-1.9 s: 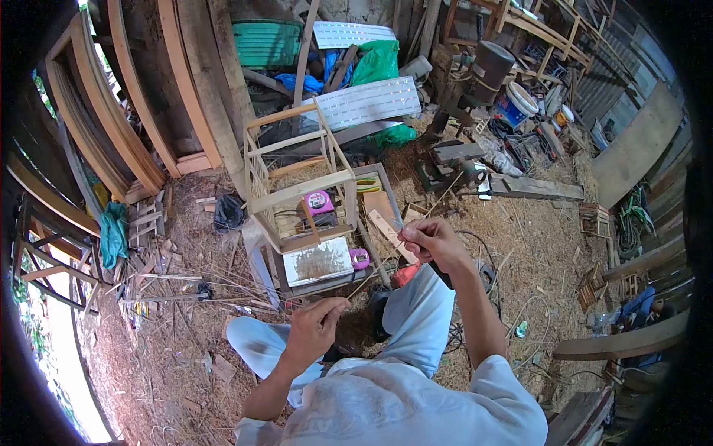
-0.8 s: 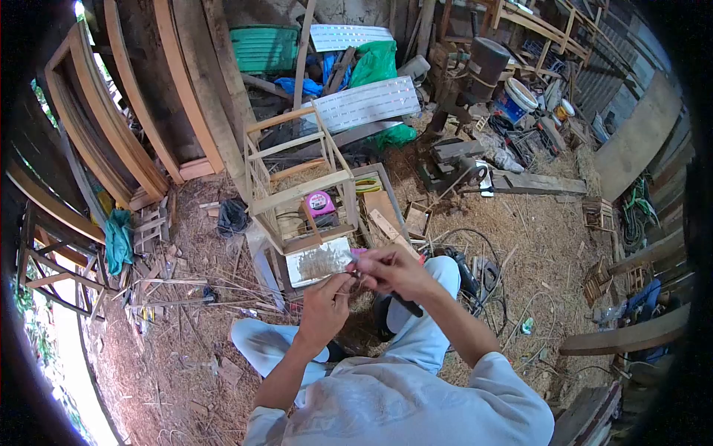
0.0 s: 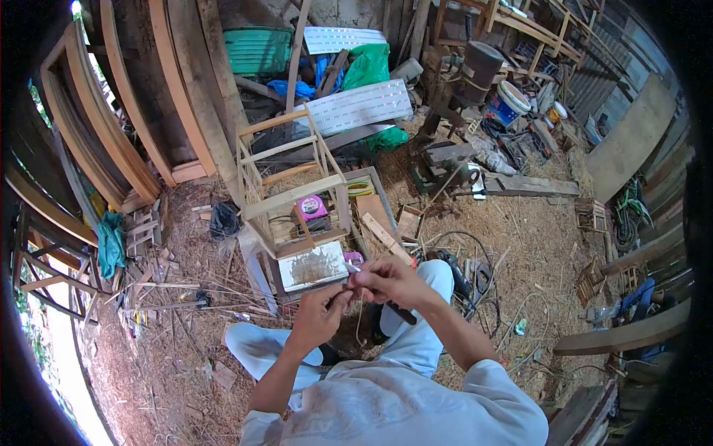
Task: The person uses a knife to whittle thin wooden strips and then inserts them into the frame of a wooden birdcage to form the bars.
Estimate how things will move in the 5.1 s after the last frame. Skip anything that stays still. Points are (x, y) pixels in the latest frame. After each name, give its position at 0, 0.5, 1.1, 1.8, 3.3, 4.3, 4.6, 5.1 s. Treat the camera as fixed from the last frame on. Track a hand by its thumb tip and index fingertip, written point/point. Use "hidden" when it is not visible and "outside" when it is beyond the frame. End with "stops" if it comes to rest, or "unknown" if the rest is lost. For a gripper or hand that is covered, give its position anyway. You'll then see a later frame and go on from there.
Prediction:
black-handled knife: (384, 298) (392, 289) (426, 255) (394, 286) (369, 243) (357, 242) (359, 249) (360, 223)
thin wooden strip: (356, 289) (355, 285) (351, 287) (352, 309) (254, 266) (360, 215) (370, 223) (365, 211)
left hand: (347, 290)/(350, 292) (350, 290)/(352, 293) (339, 298)/(341, 302) (338, 286)/(341, 282) (244, 259)/(243, 254) (297, 235)/(300, 232) (291, 230)/(292, 228) (297, 227)/(299, 227)
right hand: (359, 274)/(351, 284) (360, 267)/(357, 273) (410, 223)/(403, 232) (370, 256)/(359, 255) (362, 237)/(356, 232) (334, 234)/(335, 232) (350, 230)/(342, 229) (357, 216)/(358, 211)

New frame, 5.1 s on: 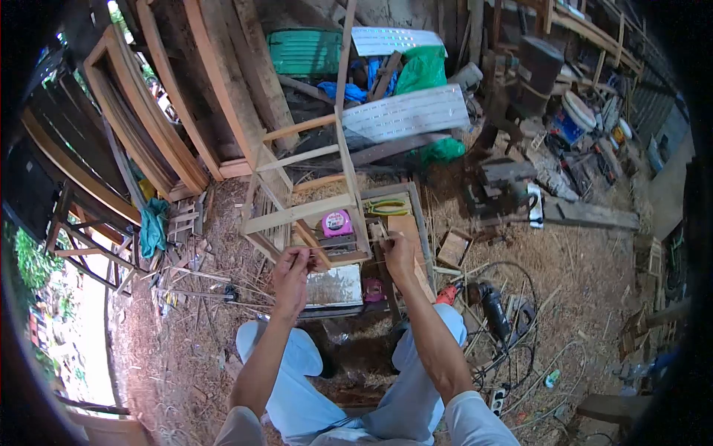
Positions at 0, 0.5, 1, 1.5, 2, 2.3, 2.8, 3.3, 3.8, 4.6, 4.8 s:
black-handled knife: (388, 248) (392, 254) (397, 261) stops
thin wooden strip: (384, 239) (359, 251) (359, 244) (389, 239) (386, 239) (401, 238) (394, 252) (379, 254) (382, 251) (388, 248) (375, 241)
left hand: (302, 248)/(306, 248) (300, 250)/(305, 250) (296, 252)/(291, 245) (307, 256)/(302, 252) (302, 256)/(298, 254) (303, 250)/(298, 250) (292, 234)/(289, 241) (283, 233)/(278, 236) (286, 235)/(281, 237) (306, 251)/(295, 250) (301, 259)/(298, 253)
right hand: (386, 238)/(387, 233) (329, 253)/(335, 244) (333, 242)/(330, 245) (329, 242)/(326, 248) (328, 243)/(327, 249) (328, 243)/(326, 249) (327, 249)/(323, 257) (316, 247)/(312, 255) (316, 247)/(311, 252) (321, 251)/(321, 258) (338, 245)/(334, 258)

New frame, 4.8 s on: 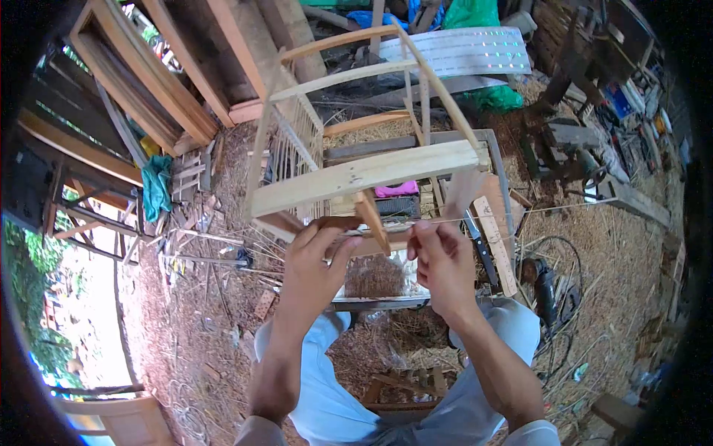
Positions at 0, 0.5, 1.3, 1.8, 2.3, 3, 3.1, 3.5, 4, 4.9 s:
thin wooden strip: (479, 217) (448, 221) (457, 223) (445, 229) (444, 222) (450, 223) (450, 221) (450, 224) stops
left hand: (353, 240)/(347, 231) (332, 246)/(334, 238) (293, 246)/(284, 231) (298, 253)/(288, 237) (310, 254)/(294, 234) (309, 256)/(291, 232) (309, 255)/(290, 232) (314, 245)/(290, 227) stops
right hand: (418, 220)/(407, 239) (370, 262)/(374, 257) (354, 250)/(348, 232) (342, 265)/(335, 243) (344, 254)/(343, 239) (346, 263)/(343, 243) (346, 261)/(342, 243) (337, 256)/(334, 242) (338, 252)/(333, 232) (337, 254)/(330, 237)

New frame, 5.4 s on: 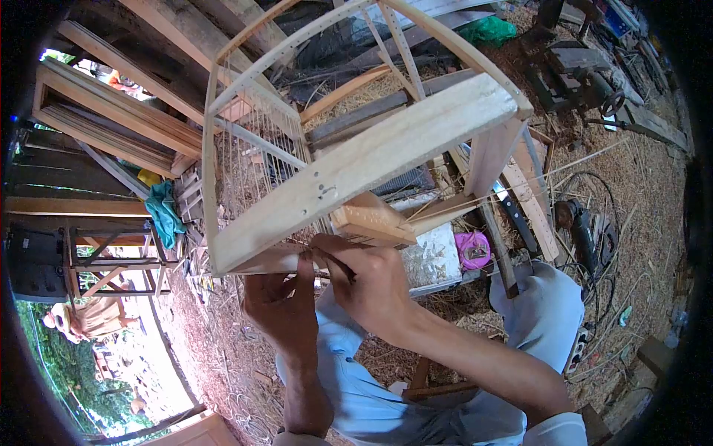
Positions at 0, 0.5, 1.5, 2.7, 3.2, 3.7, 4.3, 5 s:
thin wooden strip: (474, 202) (476, 201) (471, 197) (476, 182) (488, 191) (481, 176) (438, 215) (467, 213)
left hand: (303, 256)/(273, 241) (303, 256)/(275, 243) (303, 253)/(287, 246) (307, 249)/(288, 234) (363, 240)/(347, 218) (369, 231)/(361, 217) (361, 254)/(359, 239) (460, 241)/(463, 208)
right hand: (338, 261)/(325, 246) (333, 259)/(319, 244) (330, 248)/(322, 232) (338, 251)/(324, 229) (495, 202)/(494, 188) (503, 171)/(505, 163) (493, 194)/(512, 156) (487, 188)/(503, 175)

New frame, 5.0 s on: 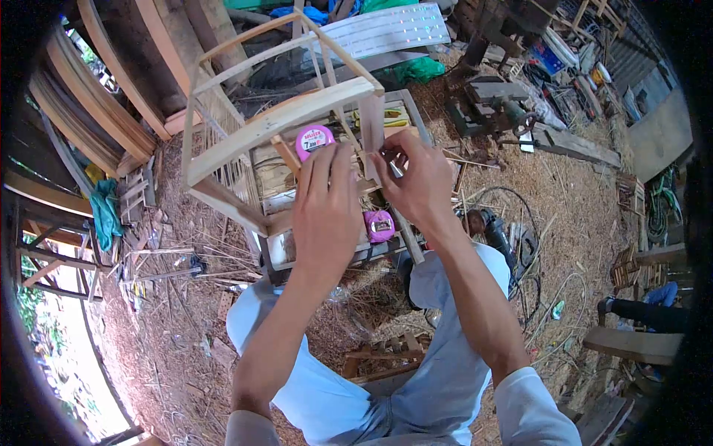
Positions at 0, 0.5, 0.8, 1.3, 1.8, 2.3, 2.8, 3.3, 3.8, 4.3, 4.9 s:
thin wooden strip: (362, 163) (364, 156) (363, 154) (360, 157) (357, 155) (366, 167) (368, 172) (359, 164) (290, 181) (286, 185) (277, 183)
left hand: (355, 173)/(355, 148) (355, 156)/(352, 148) (348, 160)/(351, 148) (350, 160)/(351, 152) (348, 154)/(347, 144) (349, 169)/(358, 156) (348, 180)/(356, 170) (360, 164)/(361, 155) (348, 159)/(348, 147) (342, 171)/(345, 150) (337, 166)/(340, 144)
right hand: (380, 154)/(391, 145) (378, 150)/(389, 142) (375, 149)/(386, 145) (373, 151)/(389, 155) (371, 153)/(381, 161) (399, 166)/(391, 155) (398, 181)/(383, 166) (376, 162)/(376, 160) (381, 205)/(381, 199) (385, 155)/(378, 123) (376, 145)/(373, 116)

